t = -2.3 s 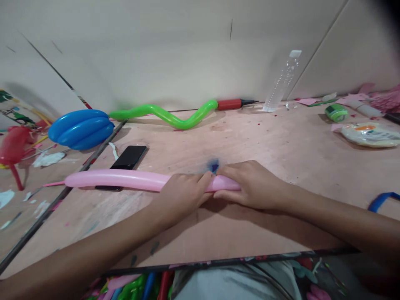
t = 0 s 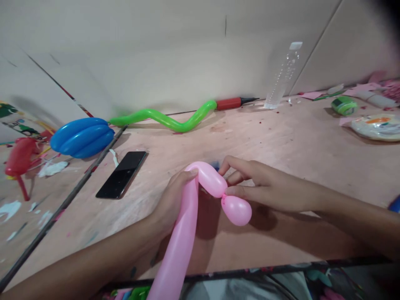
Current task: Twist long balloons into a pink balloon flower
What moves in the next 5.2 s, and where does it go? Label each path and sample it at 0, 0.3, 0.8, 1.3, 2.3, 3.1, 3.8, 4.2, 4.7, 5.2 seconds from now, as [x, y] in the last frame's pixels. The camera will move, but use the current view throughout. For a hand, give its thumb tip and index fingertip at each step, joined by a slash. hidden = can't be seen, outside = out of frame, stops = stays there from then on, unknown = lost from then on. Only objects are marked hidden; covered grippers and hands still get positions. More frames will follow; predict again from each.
long pink balloon: [183, 233] [184, 239] [175, 243] [150, 250] [154, 190] [154, 188] [156, 186] [161, 185] [152, 186] [141, 187]
left hand: [198, 169]/[207, 182] [207, 175]/[211, 171] [219, 194]/[217, 186] [213, 201]/[224, 189] [209, 194]/[207, 186] [214, 193]/[206, 183] [208, 196]/[206, 192] [215, 195]/[208, 195] [203, 187]/[197, 184] [195, 180]/[187, 181]
right hand: [226, 192]/[222, 188] [217, 200]/[228, 191] [227, 207]/[203, 186] [225, 201]/[220, 178] [224, 192]/[231, 187] [225, 193]/[233, 182] [222, 194]/[224, 190] [226, 196]/[226, 192] [231, 191]/[233, 177] [235, 184]/[241, 172]

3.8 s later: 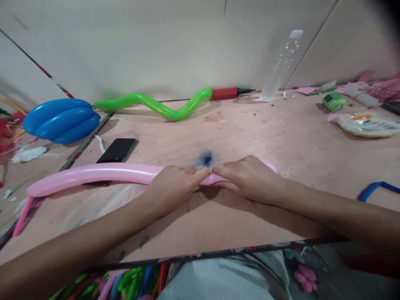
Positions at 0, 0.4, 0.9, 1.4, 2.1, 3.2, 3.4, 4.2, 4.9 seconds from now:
long pink balloon: [147, 173] [151, 172] [142, 174] [130, 174] [186, 158] [185, 152] [184, 152] [125, 179] [131, 178]
left hand: [200, 184]/[198, 181] [206, 183]/[199, 184] [195, 176]/[190, 173] [188, 169]/[179, 170] [171, 159]/[166, 157] [128, 164]/[116, 172] [121, 166]/[121, 166] [189, 178]/[188, 164] [197, 183]/[194, 164]
right hand: [213, 183]/[216, 179] [217, 184]/[217, 180] [222, 180]/[225, 167] [227, 173]/[233, 162] [237, 165]/[242, 157] [255, 154]/[262, 149] [249, 157]/[255, 150] [217, 175]/[223, 166] [216, 178]/[222, 167]

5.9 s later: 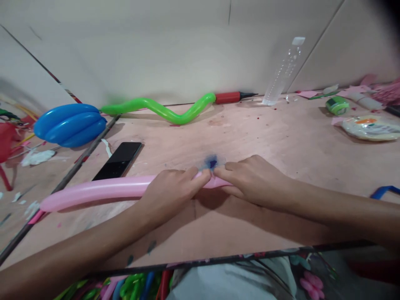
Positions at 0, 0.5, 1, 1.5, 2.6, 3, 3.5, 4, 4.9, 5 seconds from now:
long pink balloon: [141, 187] [141, 186] [138, 181] [166, 231] [185, 249] [168, 252] [131, 263] [154, 249] [181, 182] [178, 182]
left hand: [193, 184]/[202, 179] [195, 184]/[201, 186] [203, 186]/[200, 171] unknown
right hand: [218, 189]/[221, 180] [222, 186]/[219, 184] [221, 185]/[227, 174] [238, 182]/[228, 173] [223, 186]/[201, 153] [231, 189]/[217, 185] [230, 195]/[228, 185] [239, 178]/[226, 167] [251, 181]/[245, 174] [242, 184]/[242, 173]

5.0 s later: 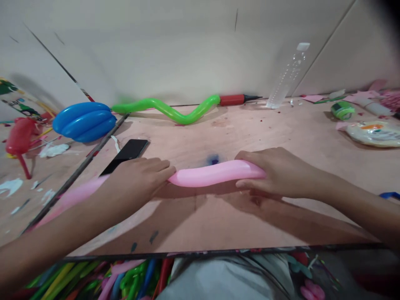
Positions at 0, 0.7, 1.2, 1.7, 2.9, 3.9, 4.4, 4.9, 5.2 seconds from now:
long pink balloon: [181, 178] [173, 179] [149, 188] [145, 195] [140, 199] [132, 205] [182, 232] [171, 232] [174, 232]
left hand: [163, 180]/[165, 183] [164, 184]/[155, 179] [216, 204]/[212, 169] [213, 229]/[217, 181] [207, 238]/[211, 185] [194, 237]/[209, 212] [209, 248]/[215, 230] [200, 156]/[204, 173] [210, 171]/[215, 174]
right hand: [242, 182]/[242, 172] [250, 186]/[258, 183] [220, 206]/[217, 162] [226, 223]/[216, 174] [233, 234]/[212, 187] [247, 194]/[226, 166] [222, 207]/[208, 180] [222, 181]/[200, 166] [216, 187]/[201, 151]

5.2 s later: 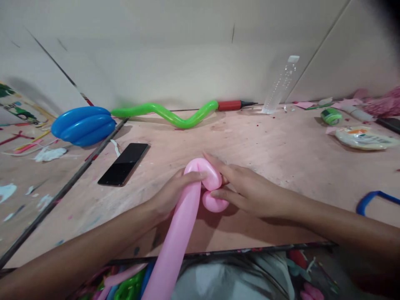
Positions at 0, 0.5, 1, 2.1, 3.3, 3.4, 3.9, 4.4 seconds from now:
long pink balloon: [179, 233] [175, 241] [157, 240] [139, 243] [156, 252] [155, 253] [142, 252] [154, 253]
left hand: [213, 173]/[217, 177] [209, 174]/[209, 171] [211, 187]/[215, 167] [207, 173]/[211, 162] [207, 177]/[209, 169] [208, 176]/[209, 167] [204, 191]/[211, 182] unknown
right hand: [218, 189]/[203, 154] [211, 181]/[203, 161] [213, 169]/[206, 164] [213, 168]/[195, 155] [207, 177]/[177, 169] [205, 174]/[183, 166] [219, 187]/[182, 175] [206, 178]/[182, 167]

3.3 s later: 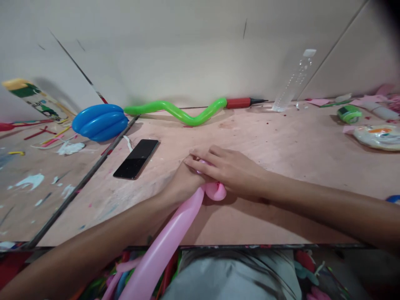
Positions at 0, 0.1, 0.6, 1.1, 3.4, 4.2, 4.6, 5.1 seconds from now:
long pink balloon: [168, 242] [166, 243] [156, 240] [166, 243] [153, 237] [138, 250] [166, 188] [157, 220]
left hand: [216, 174]/[218, 166] [216, 172]/[218, 164] [214, 186]/[220, 178] unknown
right hand: [215, 173]/[187, 164] [214, 171]/[193, 162] [228, 183]/[192, 170] [215, 174]/[192, 163] [216, 172]/[195, 165] unknown

